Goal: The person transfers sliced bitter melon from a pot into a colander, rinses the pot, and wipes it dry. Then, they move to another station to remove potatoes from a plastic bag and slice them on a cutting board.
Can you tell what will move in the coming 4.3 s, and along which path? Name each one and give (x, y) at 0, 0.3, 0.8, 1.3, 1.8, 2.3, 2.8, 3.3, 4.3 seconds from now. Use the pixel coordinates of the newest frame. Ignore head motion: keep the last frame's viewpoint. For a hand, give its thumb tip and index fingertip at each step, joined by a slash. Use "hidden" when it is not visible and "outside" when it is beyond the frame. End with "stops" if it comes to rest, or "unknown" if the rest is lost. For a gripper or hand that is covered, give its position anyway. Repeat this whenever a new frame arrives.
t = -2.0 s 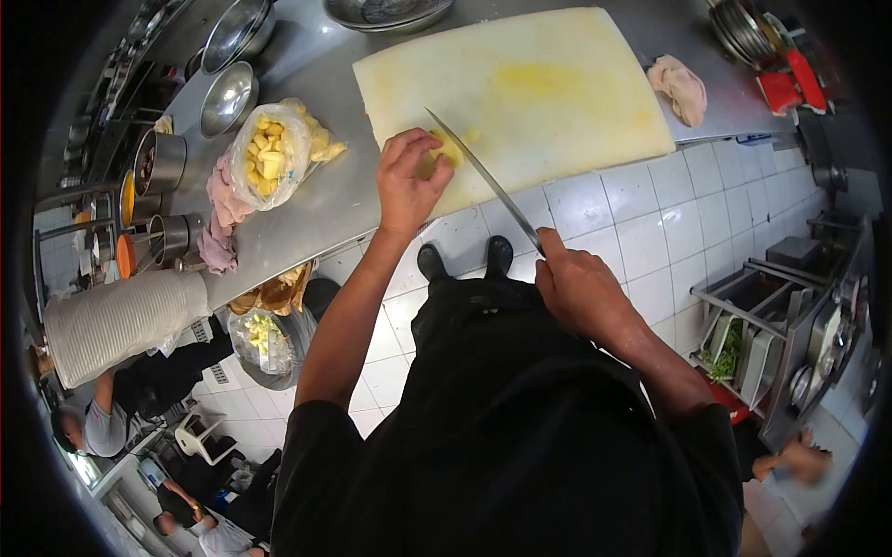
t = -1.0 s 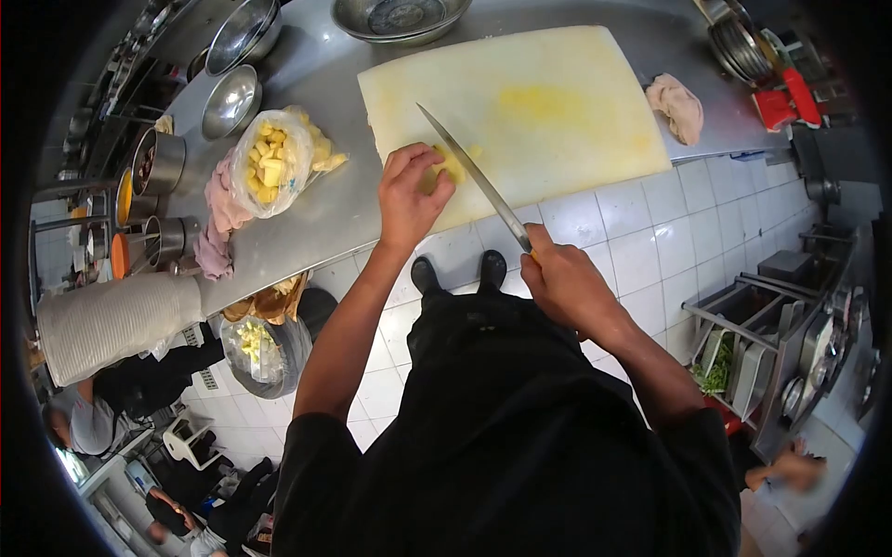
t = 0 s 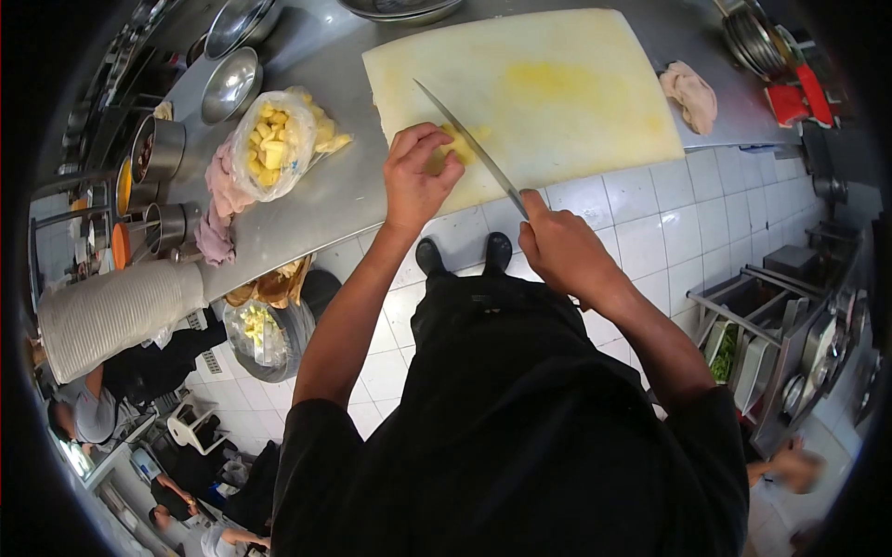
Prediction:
long knife with orange handle: (503, 184) (487, 166) (499, 170) (497, 174) (490, 167) (483, 160) (483, 159) (486, 160) (513, 153)
left hand: (449, 155)/(447, 141) (448, 155)/(446, 139) (451, 155)/(447, 141) (450, 156)/(446, 140) (448, 155)/(446, 140) (449, 155)/(446, 139) (467, 166)/(451, 138) (452, 172)/(454, 135) (460, 160)/(454, 118)
right hand: (529, 231)/(533, 211) (507, 206)/(513, 191) (522, 214)/(526, 193) (520, 219)/(526, 198) (515, 213)/(521, 194) (501, 201)/(508, 186) (497, 191)/(504, 174) (498, 189)/(504, 173) (526, 186)/(527, 173)

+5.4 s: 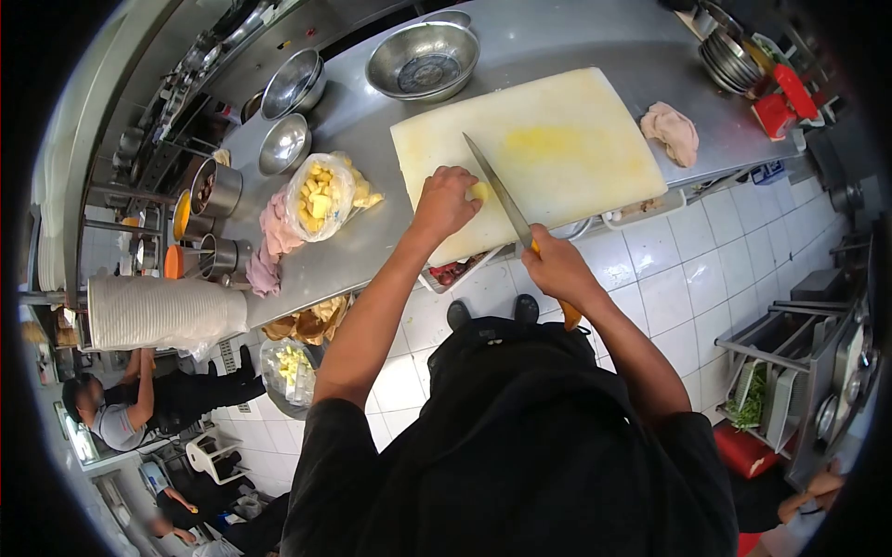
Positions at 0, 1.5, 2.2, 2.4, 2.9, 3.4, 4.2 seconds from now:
long knife with orange handle: (519, 223) (515, 261) (508, 256) (499, 248) (508, 257) (480, 219) (479, 218)
peeled yellow potato piece: (475, 192) (451, 202) stops
left hand: (476, 202)/(475, 184) (452, 209)/(447, 194) stops
right hand: (529, 251)/(535, 241) (537, 303)/(545, 291) (522, 296)/(530, 284) (515, 284)/(523, 275) (523, 294)/(532, 281) (492, 248)/(501, 238) (488, 247)/(498, 239)

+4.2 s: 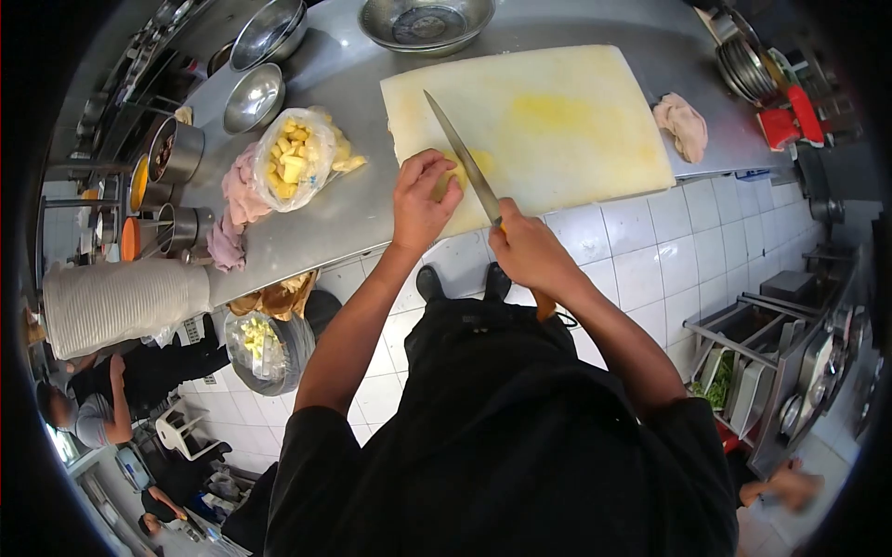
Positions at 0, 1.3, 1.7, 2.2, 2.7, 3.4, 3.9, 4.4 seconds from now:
long knife with orange handle: (485, 195) (471, 178) (485, 187) (483, 189) (474, 177) stops
right hand: (494, 229)/(504, 220) (478, 204)/(486, 196) (497, 219)/(505, 209) (494, 218)/(505, 211) (483, 206)/(492, 198) (492, 214)/(500, 205) (483, 207)/(491, 197) (487, 212)/(496, 203)

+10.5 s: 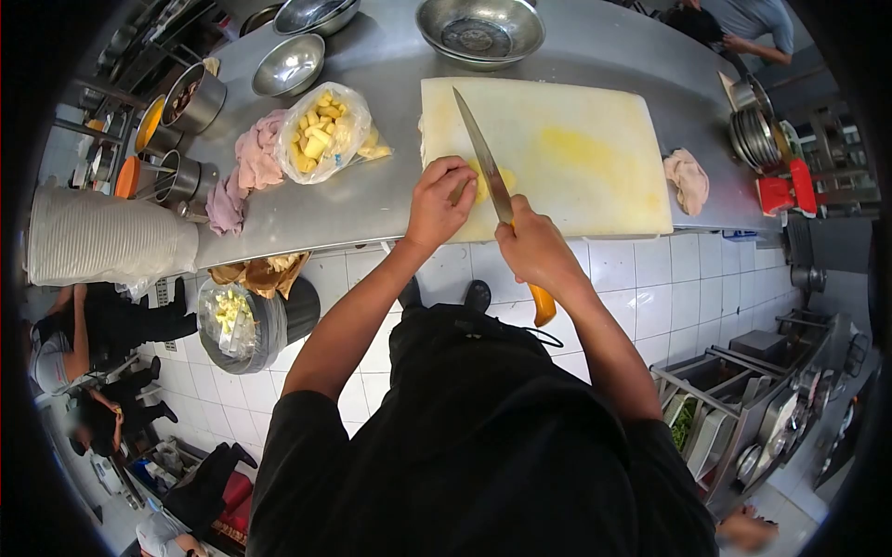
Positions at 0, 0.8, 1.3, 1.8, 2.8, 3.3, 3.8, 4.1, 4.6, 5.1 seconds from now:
right hand: (506, 228)/(515, 223) (499, 220)/(507, 213) (503, 223)/(513, 218) (502, 223)/(512, 217) (507, 229)/(516, 222) (502, 226)/(511, 219) (497, 213)/(504, 208) (504, 213)/(512, 207) (503, 217)/(511, 212) (511, 244)/(519, 239)

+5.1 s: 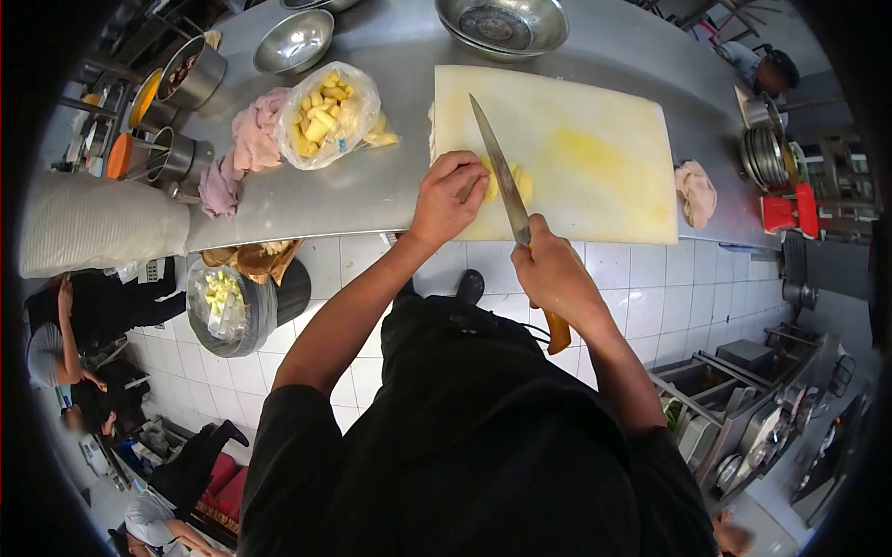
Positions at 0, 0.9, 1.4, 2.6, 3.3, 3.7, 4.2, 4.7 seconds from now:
long knife with orange handle: (516, 213) (510, 187) (508, 187) (510, 188) (508, 189) (509, 192) (508, 200) (505, 187)
right hand: (522, 248)/(530, 243) (513, 216)/(519, 211) (511, 217)/(519, 211) (512, 216)/(517, 213) (512, 221)/(518, 216) (514, 225)/(522, 219) (508, 229)/(517, 225) (507, 216)/(515, 213)

